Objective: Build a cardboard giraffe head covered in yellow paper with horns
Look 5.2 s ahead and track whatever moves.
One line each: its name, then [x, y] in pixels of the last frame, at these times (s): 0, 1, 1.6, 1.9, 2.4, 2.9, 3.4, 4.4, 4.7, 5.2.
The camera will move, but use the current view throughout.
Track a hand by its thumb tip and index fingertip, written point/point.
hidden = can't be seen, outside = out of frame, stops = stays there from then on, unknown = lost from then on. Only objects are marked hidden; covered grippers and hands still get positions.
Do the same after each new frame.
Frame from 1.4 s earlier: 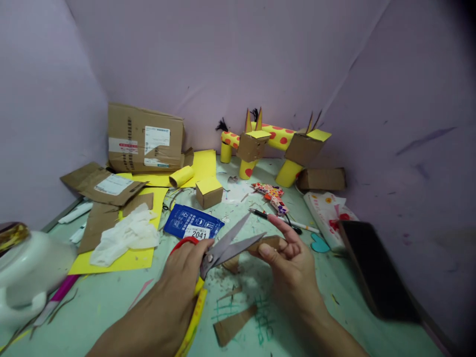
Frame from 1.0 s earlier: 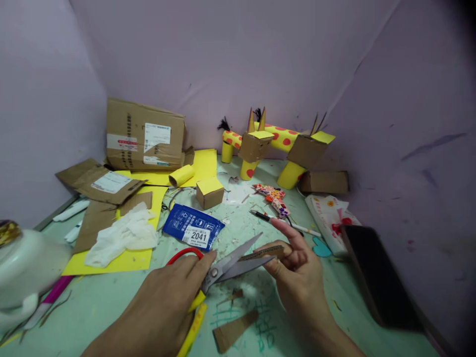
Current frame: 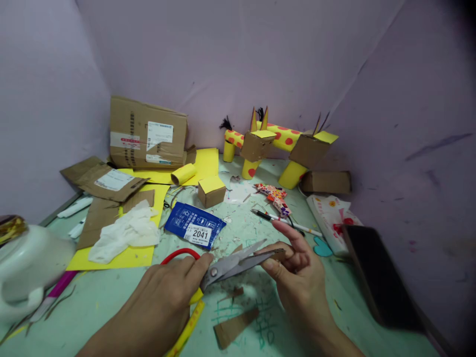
red and yellow handled scissors: [208, 277] [195, 256] [209, 263] [231, 288] [214, 253] [212, 250] [213, 251] [214, 254] [215, 256] [212, 251]
stacked pair of small cardboard triangles: [269, 255] [247, 262] [235, 281] [239, 301] [241, 267] [234, 269] [234, 270] [236, 272] [235, 271] [240, 267]
left hand: [185, 287]/[212, 261] [214, 268]/[209, 249] [213, 285]/[224, 261] [222, 311]/[242, 302] [236, 275]/[224, 254] [231, 274]/[224, 253] [234, 276]/[225, 253] [234, 280]/[226, 258] [233, 283]/[226, 261] [235, 274]/[224, 254]
right hand: [261, 257]/[272, 223] [251, 260]/[257, 230] [228, 292]/[229, 271] [226, 326]/[227, 318] [241, 267]/[242, 259] [234, 268]/[239, 261] [233, 269]/[241, 261] [235, 269]/[241, 265] [235, 269]/[239, 264] [240, 265]/[249, 262]

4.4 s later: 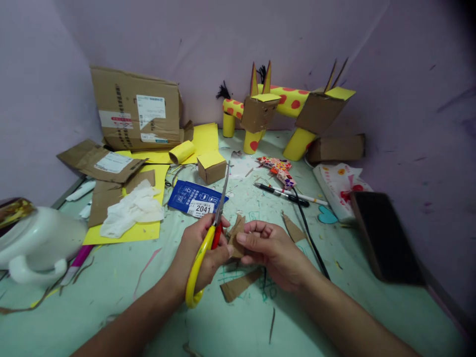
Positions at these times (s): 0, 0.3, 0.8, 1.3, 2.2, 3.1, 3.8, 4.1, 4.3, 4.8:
red and yellow handled scissors: [216, 224] [216, 227] [213, 222] [214, 225] hidden [207, 228] [213, 242] [213, 240] [214, 239] [201, 217]
stacked pair of small cardboard triangles: [237, 239] [236, 238] [242, 235] [239, 239] [248, 226] [239, 238] [238, 238] [238, 239] [239, 239] [231, 229]
right hand: [236, 236]/[243, 233] [236, 236]/[241, 233] [241, 232]/[251, 230] [240, 234]/[244, 231] [258, 218]/[256, 216] [242, 228]/[244, 229] [240, 227]/[241, 230] [239, 227]/[242, 233] [239, 228]/[242, 234] [236, 235]/[237, 237]

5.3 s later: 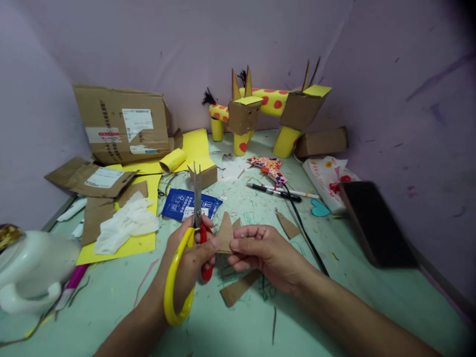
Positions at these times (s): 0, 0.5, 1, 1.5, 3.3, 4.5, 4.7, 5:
red and yellow handled scissors: [196, 226] [198, 227] [199, 233] [206, 243] [218, 254] [222, 257] [209, 250] [189, 238]
stacked pair of small cardboard triangles: [225, 236] [226, 237] [228, 239] [233, 245] [248, 229] [245, 235] [243, 236] [238, 240]
left hand: [221, 235]/[212, 226] [222, 239]/[211, 226] [226, 243]/[213, 231] [231, 247]/[222, 237] [206, 275]/[219, 232] [207, 272]/[222, 245] unknown
right hand: [228, 244]/[235, 240] [228, 248]/[236, 239] [230, 251]/[236, 241] [230, 241]/[234, 249] [237, 236]/[236, 243] [241, 237]/[241, 249] stops

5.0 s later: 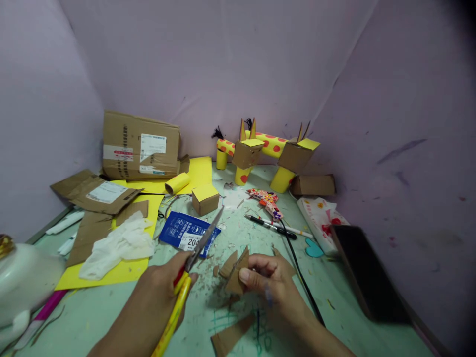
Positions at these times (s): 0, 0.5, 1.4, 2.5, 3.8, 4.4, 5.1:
red and yellow handled scissors: [187, 268] [199, 277] [189, 268] [176, 277] stops
stacked pair of small cardboard triangles: [238, 276] [228, 286] [233, 275] [229, 283] stops
left hand: [197, 274]/[201, 272] [226, 288]/[214, 273] [199, 277]/[195, 270] [224, 288]/[220, 297] [223, 278]/[217, 300] [224, 291]/[216, 310] [223, 294]/[217, 311]
right hand: [239, 272]/[239, 284] [223, 285]/[222, 295] [232, 270]/[233, 274] [229, 279]/[228, 294] [229, 290]/[226, 270] [228, 291]/[224, 272] [229, 299]/[231, 281]

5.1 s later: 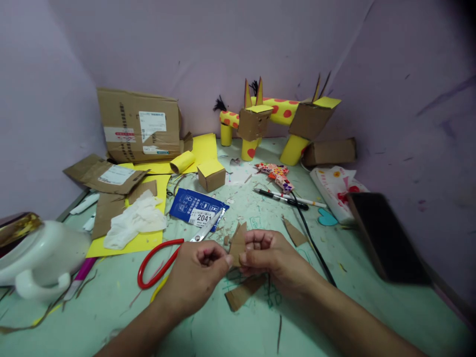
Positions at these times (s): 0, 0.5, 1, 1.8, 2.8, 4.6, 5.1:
red and yellow handled scissors: [189, 244] [189, 244] [189, 244] [189, 244] [193, 245] hidden [222, 265]
left hand: [232, 258]/[227, 272] [234, 262]/[230, 269] [235, 263]/[228, 269] [233, 262]/[233, 272] [177, 266]/[187, 246] unknown
right hand: [239, 262]/[240, 247] [234, 269]/[235, 259] [233, 258]/[237, 255] [234, 254]/[239, 253] [243, 237]/[243, 235] [237, 251]/[238, 250] [239, 245]/[240, 248]

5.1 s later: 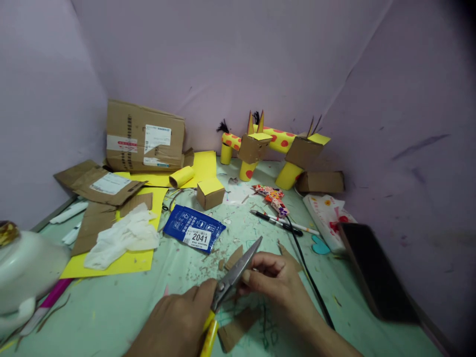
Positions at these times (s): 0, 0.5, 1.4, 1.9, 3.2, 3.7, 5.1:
red and yellow handled scissors: [217, 295] [145, 250] [142, 255] stops
stacked pair of small cardboard triangles: [242, 277] [239, 268] [226, 270] [223, 272] [232, 273] [307, 220] [297, 222]
left hand: [202, 306]/[217, 293] [138, 262]/[140, 251] [217, 272]/[212, 274] [223, 281]/[213, 280] [234, 285]/[224, 278] outside/[230, 346] unknown
right hand: [239, 274]/[238, 276] [240, 264]/[242, 266] [237, 281]/[229, 269] [232, 285]/[229, 267] [227, 285]/[229, 273] [302, 213]/[308, 216] [301, 215]/[300, 216]

